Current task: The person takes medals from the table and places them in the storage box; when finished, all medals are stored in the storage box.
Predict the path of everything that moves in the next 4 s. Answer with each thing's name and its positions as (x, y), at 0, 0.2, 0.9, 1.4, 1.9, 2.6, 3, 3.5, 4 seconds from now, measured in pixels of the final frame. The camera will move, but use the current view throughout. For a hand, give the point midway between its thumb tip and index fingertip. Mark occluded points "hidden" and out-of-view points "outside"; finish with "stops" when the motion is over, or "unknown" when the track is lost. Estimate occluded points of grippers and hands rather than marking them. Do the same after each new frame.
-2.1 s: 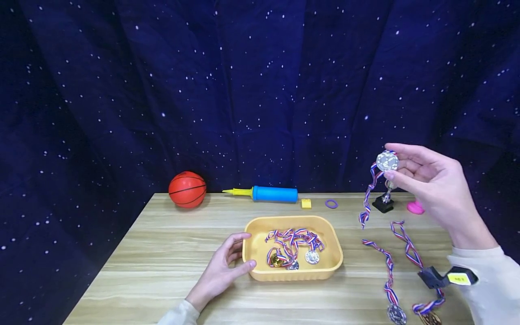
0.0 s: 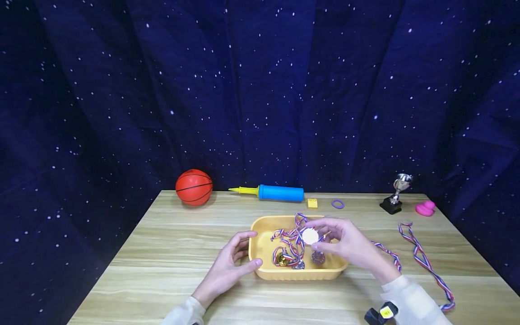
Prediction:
silver medal with striped ribbon: (310, 237) (309, 243) (306, 266) stops
right hand: (303, 234) (304, 235) (325, 223) (368, 217) (408, 230) (430, 273) (427, 287) (429, 299) (426, 306)

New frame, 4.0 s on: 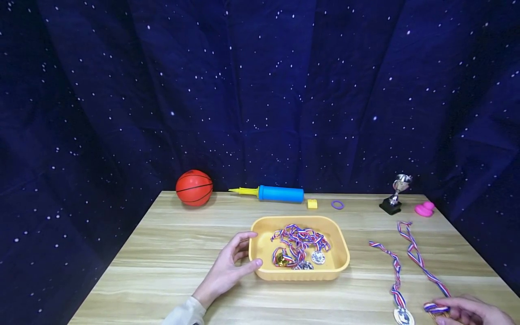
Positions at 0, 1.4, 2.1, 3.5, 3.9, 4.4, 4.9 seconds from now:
bronze medal with striped ribbon: (440, 315) hidden (431, 281) (390, 166) (354, 167) (324, 191) (321, 212)

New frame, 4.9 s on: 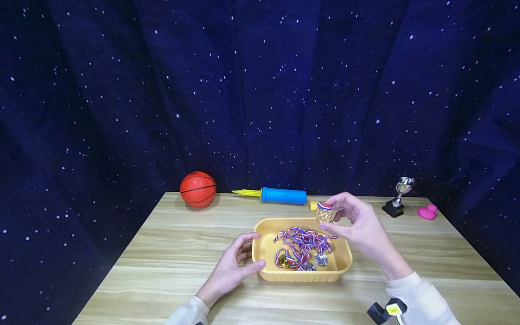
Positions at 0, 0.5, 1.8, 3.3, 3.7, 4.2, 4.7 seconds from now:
bronze medal with striped ribbon: (324, 214) (318, 230) (319, 254) stops
silver medal with striped ribbon: (407, 319) (407, 319) (407, 319) (407, 319) (407, 311) (410, 298) (406, 293)
right hand: (316, 214) (311, 232) (354, 240) (392, 301) (394, 307) (400, 290) (397, 289)

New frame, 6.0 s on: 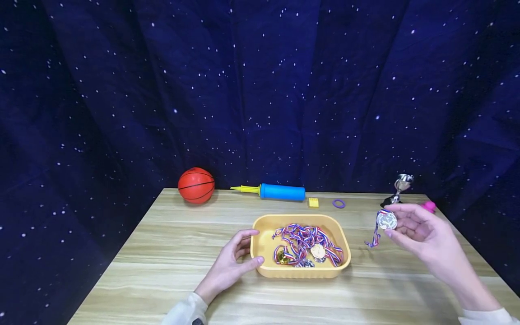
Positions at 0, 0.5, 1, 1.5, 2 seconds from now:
silver medal with striped ribbon: (387, 220) (370, 190) (344, 181) (314, 188) (301, 217)
right hand: (378, 220) (363, 192) (336, 183) (308, 189) (294, 215)

